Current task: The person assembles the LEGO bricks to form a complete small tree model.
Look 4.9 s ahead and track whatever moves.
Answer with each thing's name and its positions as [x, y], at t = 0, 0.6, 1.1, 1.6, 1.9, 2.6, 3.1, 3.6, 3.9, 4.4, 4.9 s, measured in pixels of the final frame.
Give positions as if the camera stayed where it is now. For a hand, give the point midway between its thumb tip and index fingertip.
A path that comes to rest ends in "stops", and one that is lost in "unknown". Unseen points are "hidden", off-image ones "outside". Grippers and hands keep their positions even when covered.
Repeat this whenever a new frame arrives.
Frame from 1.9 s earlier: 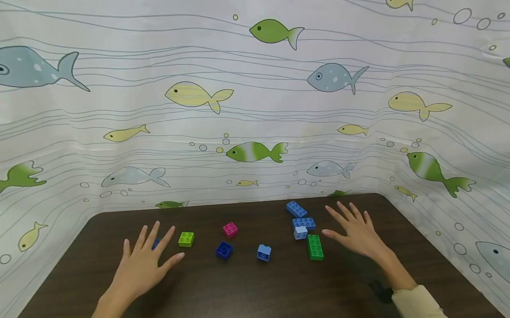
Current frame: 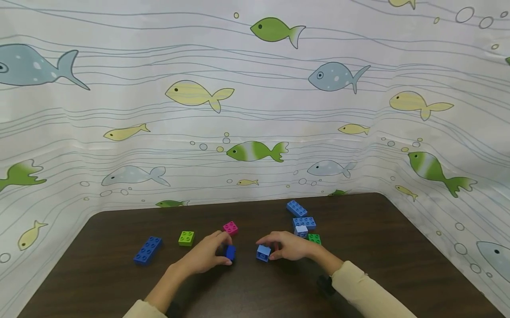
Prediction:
small dark blue square brick: [230, 254] [243, 257] [247, 262] stops
small light blue square brick: [263, 254] [262, 255] [264, 255] [265, 251] [259, 251] [251, 253] stops
left hand: [227, 257] [241, 258] [239, 265] [239, 265] [241, 265] [240, 262] [240, 263] [244, 257] stops
right hand: [258, 254] [259, 256] [259, 256] [261, 254] [253, 255] [249, 256] stops

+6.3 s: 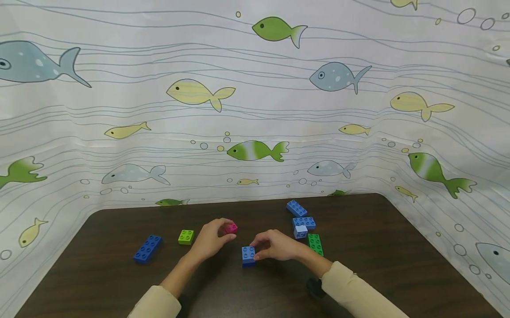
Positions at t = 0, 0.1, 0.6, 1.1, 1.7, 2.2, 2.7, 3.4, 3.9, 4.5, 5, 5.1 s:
pink square brick: [230, 228] [230, 227] [230, 227] [230, 227] [229, 230] [239, 238] [246, 245] stops
left hand: [229, 233] [227, 231] [225, 228] [225, 230] [222, 233] [231, 240] [240, 248] [243, 251] stops

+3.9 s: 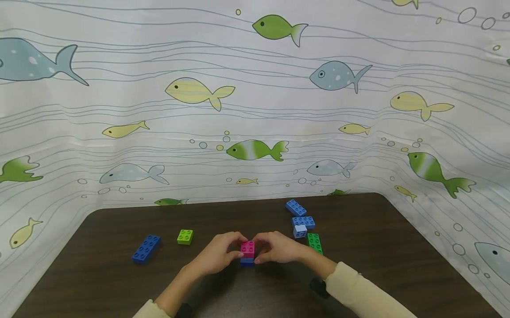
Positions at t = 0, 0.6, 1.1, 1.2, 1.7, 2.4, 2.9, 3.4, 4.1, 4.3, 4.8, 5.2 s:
right hand: [248, 258] [246, 254] [247, 252] [247, 252] [248, 253] [248, 253] [247, 252] [247, 251] [284, 233] [292, 234] [311, 243] [312, 249]

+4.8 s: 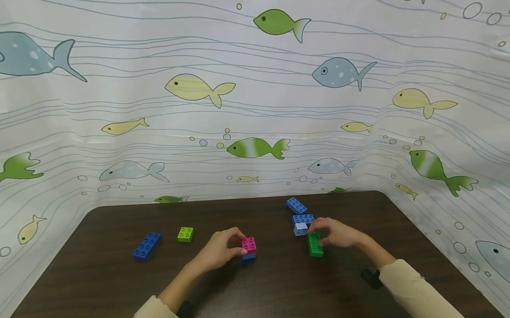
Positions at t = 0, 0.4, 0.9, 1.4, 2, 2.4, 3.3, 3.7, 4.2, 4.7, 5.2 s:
long green brick: [316, 245] [315, 246] [310, 247] [285, 239] [262, 239] stops
right hand: [310, 241] [312, 247] [307, 249] [281, 242] [254, 243] stops

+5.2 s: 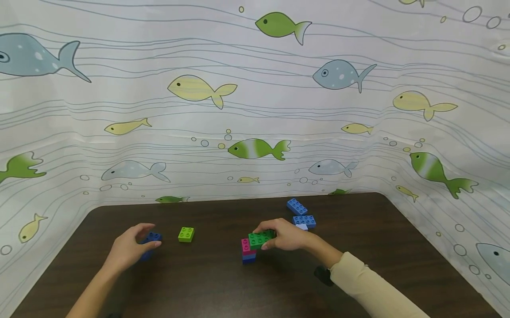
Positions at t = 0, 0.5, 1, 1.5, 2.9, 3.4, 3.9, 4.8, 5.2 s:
long dark blue brick: [151, 243] [149, 244] [150, 244] [151, 241] [236, 243] stops
left hand: [151, 236] [145, 243] [144, 244] [145, 242] [234, 245] stops

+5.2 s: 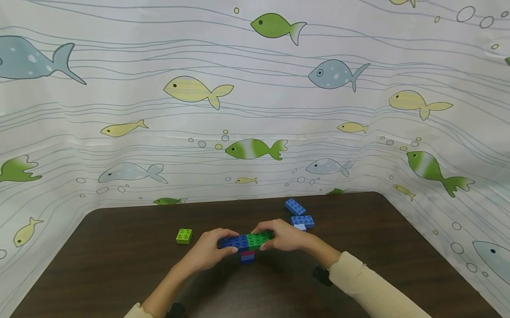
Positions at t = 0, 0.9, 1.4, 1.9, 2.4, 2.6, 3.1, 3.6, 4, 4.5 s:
long light blue brick: [303, 221] [303, 221] [303, 221] [301, 220] [301, 220] [303, 221] [307, 220] [302, 216] [286, 222] [265, 232]
right hand: [251, 245] [274, 224] [296, 219] [302, 221] [301, 222] [302, 222] [306, 222] [301, 218] [284, 225] [263, 235]

